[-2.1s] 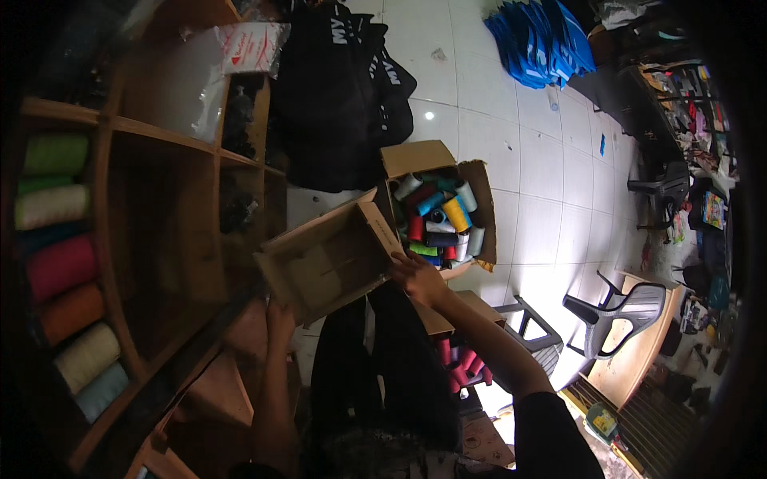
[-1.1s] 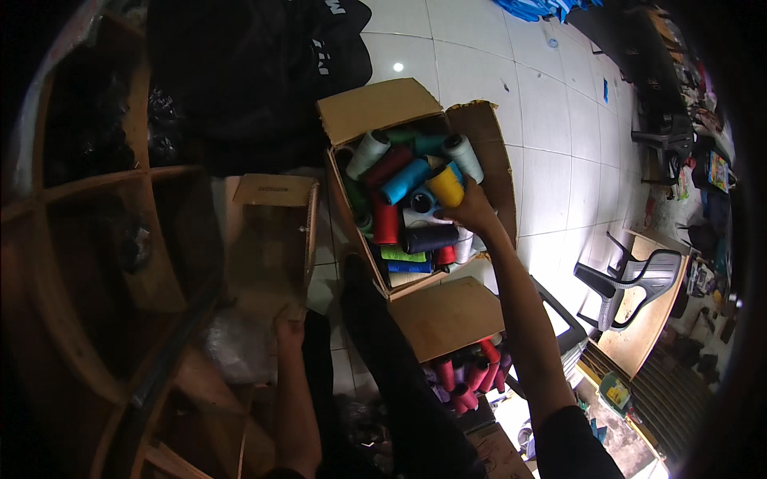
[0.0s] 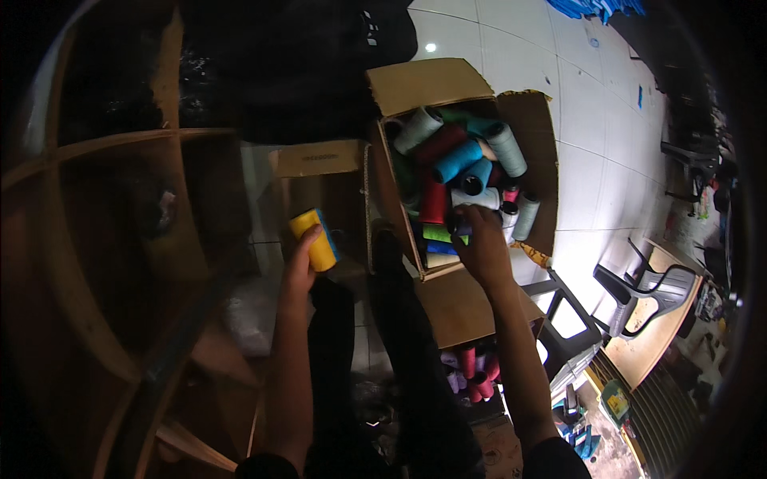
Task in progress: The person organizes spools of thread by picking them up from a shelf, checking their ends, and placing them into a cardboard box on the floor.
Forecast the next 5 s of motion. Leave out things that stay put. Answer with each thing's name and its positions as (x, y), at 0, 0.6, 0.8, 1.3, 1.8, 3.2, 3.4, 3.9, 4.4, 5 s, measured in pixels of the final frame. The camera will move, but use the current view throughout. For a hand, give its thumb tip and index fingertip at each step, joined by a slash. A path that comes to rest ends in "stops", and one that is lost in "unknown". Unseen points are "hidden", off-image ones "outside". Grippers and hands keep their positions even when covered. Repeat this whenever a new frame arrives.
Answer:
yellow and thin blue thread spools: (314, 239) (335, 195) (335, 195) (335, 195) (335, 195) (335, 195) (335, 195) hidden hidden hidden
navy thread spool: (470, 223) (462, 240) (377, 273) (313, 224) (310, 211) (310, 211) (310, 211) (310, 211) hidden hidden
turquoise thread spools: (458, 160) (458, 160) (458, 160) (457, 154) (464, 157) (325, 219) stops
red and white thread spools: (431, 200) (431, 200) (431, 200) (431, 200) (431, 200) (435, 190) (446, 214) (324, 268) (314, 191) hidden
dark green thread spool: (409, 196) (409, 196) (409, 196) (409, 196) (409, 196) (409, 196) (401, 195) (295, 247) (318, 229) hidden
lime green thread spool: (441, 234) (441, 234) (441, 234) (441, 234) (441, 234) (441, 234) (441, 234) (441, 234) (435, 220) (398, 251)
left hand: (316, 227)/(320, 224) (352, 244)/(339, 227) (390, 289)/(384, 261) (329, 223)/(324, 222) (338, 232)/(336, 225) (395, 223)/(380, 201) (411, 201)/(399, 178) (296, 268)/(280, 258) (357, 264)/(355, 255) (385, 234)/(391, 231)
right hand: (454, 240)/(457, 209) (459, 257)/(474, 230) (403, 281)/(412, 257) (429, 157)/(491, 148) (447, 173)/(491, 158) (425, 212)/(452, 190) (435, 237)/(462, 202) (318, 300)/(321, 257) (396, 234)/(403, 216) (405, 280)/(414, 257)

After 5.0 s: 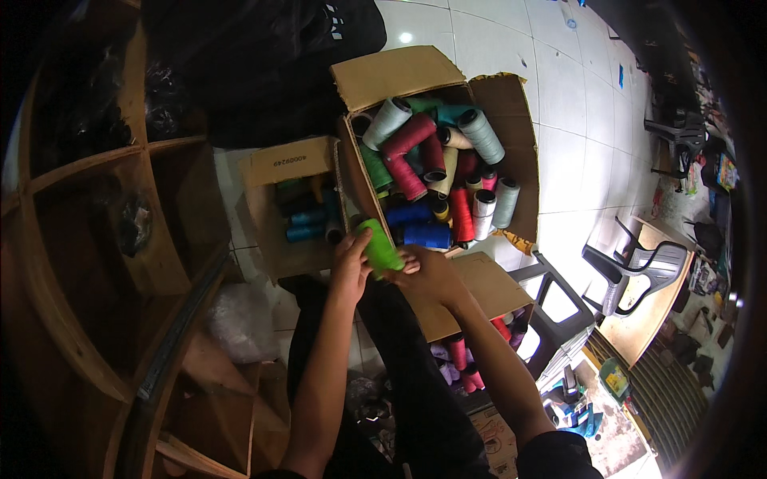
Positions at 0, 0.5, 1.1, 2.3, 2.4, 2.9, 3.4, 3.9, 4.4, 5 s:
lime green thread spool: (379, 248) (298, 200) (298, 200) (298, 200) (298, 200) (298, 200) (298, 200) (298, 200) hidden hidden
crimson and maroon thread spools: (406, 177) (403, 171) (364, 246) hidden hidden hidden hidden hidden hidden hidden
burgundy and pink thread spools: (407, 135) (407, 135) (407, 135) (433, 149) (431, 148) (427, 152) (411, 153) hidden hidden hidden
pale gray-green and teal thread spools: (481, 135) (481, 135) (481, 135) (467, 130) (460, 128) (463, 140) (475, 143) (324, 242) (298, 213) (298, 213)
left hand: (367, 231)/(373, 228) (302, 236)/(292, 231) (363, 235)/(371, 215) (442, 186)/(413, 127) (440, 185)/(408, 126) (435, 175)/(402, 130) (434, 181)/(385, 143) (296, 237)/(272, 234) (336, 219)/(335, 211) (450, 204)/(437, 198)
right hand: (389, 277)/(397, 253) (400, 184)/(428, 140) (379, 276)/(382, 244) (452, 159)/(446, 92) (454, 157)/(450, 91) (467, 170)/(465, 108) (473, 167)/(483, 112) (316, 252)/(337, 205) (425, 205)/(430, 191) (469, 226)/(511, 190)

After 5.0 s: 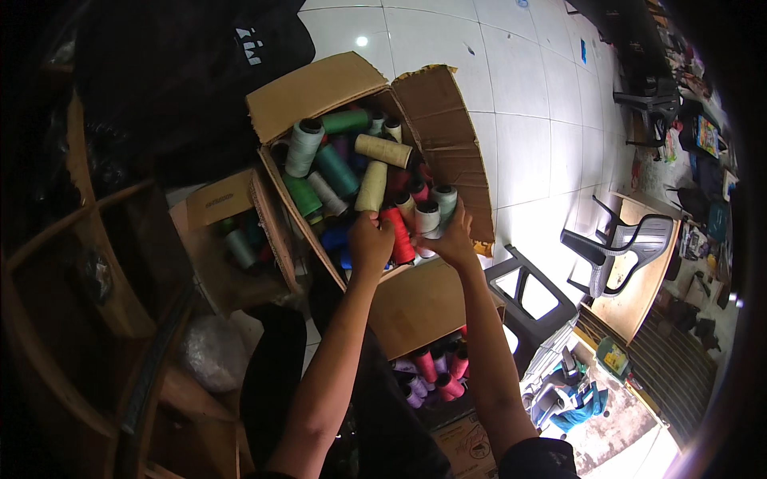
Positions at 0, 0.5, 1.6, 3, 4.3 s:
slim red thread spool: (398, 235) (394, 233) (219, 245) stops
white thread spools: (427, 225) (427, 264) (253, 237) hidden hidden
cream and pink thread spools: hidden (417, 209) (417, 209) (424, 249) hidden
royal blue and yellow thread spools: (364, 256) (364, 256) (364, 256) (377, 257) (255, 258)
left hand: (389, 218)/(376, 214) (411, 245)/(398, 230) (313, 267)/(308, 253) (371, 264)/(370, 235) (312, 269)/(310, 260)
right hand: (414, 239)/(459, 193) (416, 276)/(433, 235) (373, 246)/(398, 227) (420, 233)/(421, 234) (410, 265)/(422, 260)

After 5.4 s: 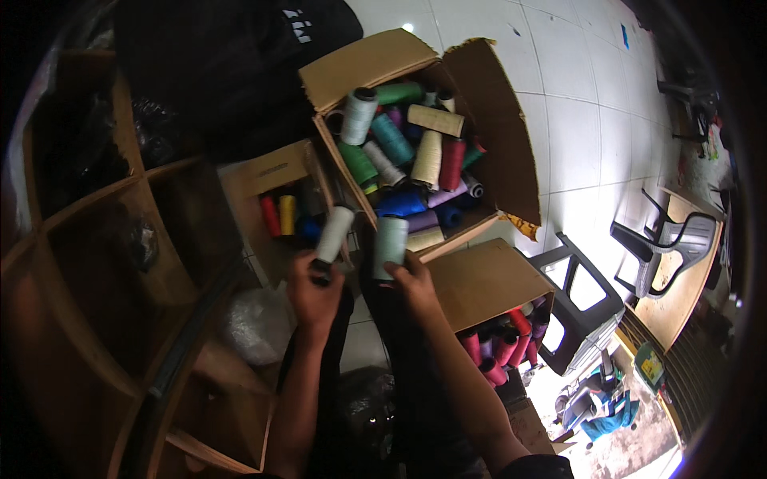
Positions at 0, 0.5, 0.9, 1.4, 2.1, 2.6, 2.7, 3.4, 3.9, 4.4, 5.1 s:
pale mint thread spool: (389, 248) (292, 194) stops
off-white thread spool: (332, 237) (267, 207) (266, 195) (268, 173) (265, 187) (265, 187) (265, 187) (265, 187) (265, 187) hidden hidden
cream and dark red thread spools: (437, 162) (437, 162) (437, 162) (433, 156) (428, 226) (331, 275) (317, 275) (314, 267) (292, 254) stops
beige and purple thread spools: (435, 120) (435, 120) (435, 120) (435, 120) (435, 120) (435, 120) (435, 120) (434, 124) (324, 220) (277, 217) (277, 217)
left hand: (337, 267)/(321, 251) (309, 261)/(303, 248) (269, 195)/(274, 189) (249, 169)/(259, 164) (376, 240)/(372, 224) (325, 276)/(330, 227) (314, 278)/(315, 227) (315, 261)/(296, 232) (288, 259)/(274, 249) (285, 252)/(282, 245) (410, 227)/(400, 193)
right hand: (389, 264)/(390, 250) (322, 266)/(328, 248) (457, 197)/(462, 190) (415, 168)/(472, 154) (405, 247)/(460, 202) (386, 249)/(396, 219) (417, 188)/(437, 162) (434, 146)/(457, 108) (315, 242)/(341, 185) (388, 219)/(393, 204) (460, 195)/(470, 175)

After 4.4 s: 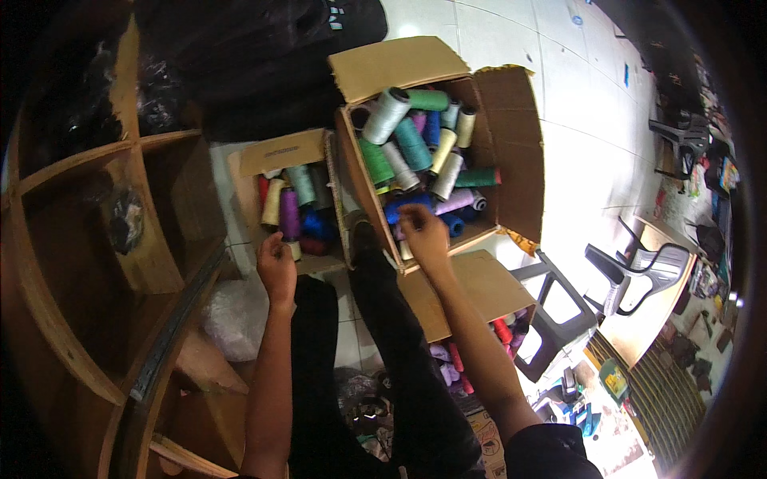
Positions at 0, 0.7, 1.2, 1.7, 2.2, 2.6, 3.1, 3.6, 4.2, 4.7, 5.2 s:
royal blue thread spool: (405, 208) (421, 208) (427, 220) (334, 235) (297, 231) (316, 223) (318, 229) stops
dark green and lilac thread spools: (478, 177) (470, 190) (482, 202) (426, 239) (335, 229) (335, 229) (335, 229) (335, 229) hidden hidden hidden
cream and lavender thread spools: (427, 238) (427, 238) (427, 238) (427, 238) (427, 238) (417, 238) (417, 247) (416, 250) (272, 180) (271, 188) (274, 178)
blue thread spool: (452, 224) (452, 224) (452, 224) (452, 224) (452, 224) (452, 224) (452, 224) (452, 224) (452, 224) (453, 224) (440, 235)
left hand: (288, 242)/(285, 234) (418, 232)/(414, 197) (414, 232)/(420, 200) (348, 239)/(329, 229) (312, 242)/(287, 225) (319, 226)/(301, 212) (321, 257)/(303, 236) (314, 258)/(302, 242) (259, 174)/(250, 157) (311, 200)/(304, 175) (274, 185)/(270, 166)
right hand: (404, 221)/(410, 207) (467, 207)/(479, 189) (474, 213)/(494, 202) (416, 258)/(428, 215) (372, 224)/(380, 204) (432, 242)/(436, 219) (432, 269)/(412, 227) (430, 278)/(424, 238) (282, 199)/(300, 191) (453, 235)/(468, 217) (441, 250)/(465, 233)

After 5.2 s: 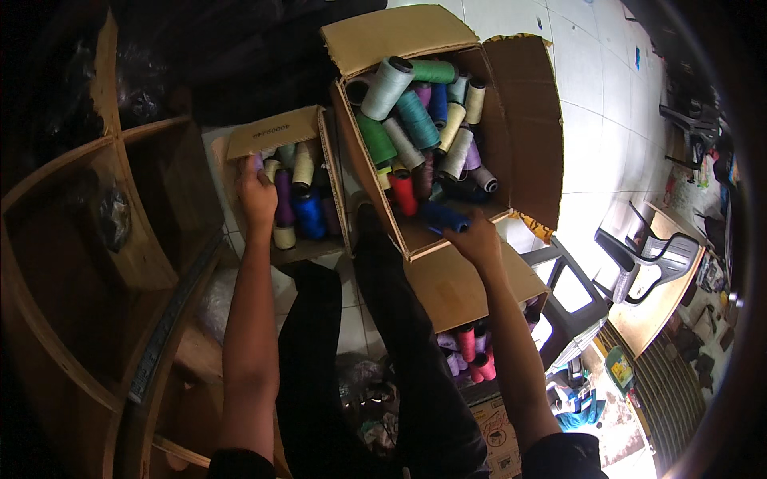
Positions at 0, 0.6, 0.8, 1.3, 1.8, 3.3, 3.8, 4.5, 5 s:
blue thread spool: (443, 218) (279, 185) (301, 167) (290, 154) (286, 164) stops
teal and light gray thread spools: (412, 128) (412, 128) (412, 128) (415, 123) (401, 131) (342, 250) (246, 284) (277, 212) (279, 214)
large pale gray thread spool: (386, 87) (386, 87) (386, 87) (386, 87) (386, 87) (412, 121) (460, 162) (442, 146) (326, 258)
left hand: (261, 172)/(256, 152) (289, 189)/(259, 166) (309, 179)/(286, 147) (294, 159)/(270, 145) (293, 178)/(280, 160) (351, 254)/(354, 225) (238, 293)/(253, 256) (296, 224)/(250, 208) (297, 219)/(255, 205)
right hand: (445, 234)/(470, 216) (342, 271)/(353, 248) (437, 209)/(446, 199) (403, 143)/(447, 107) (389, 153)/(423, 133) (430, 132)/(428, 95) (454, 158)/(460, 157) (437, 141)/(432, 143) (329, 282)/(342, 243)

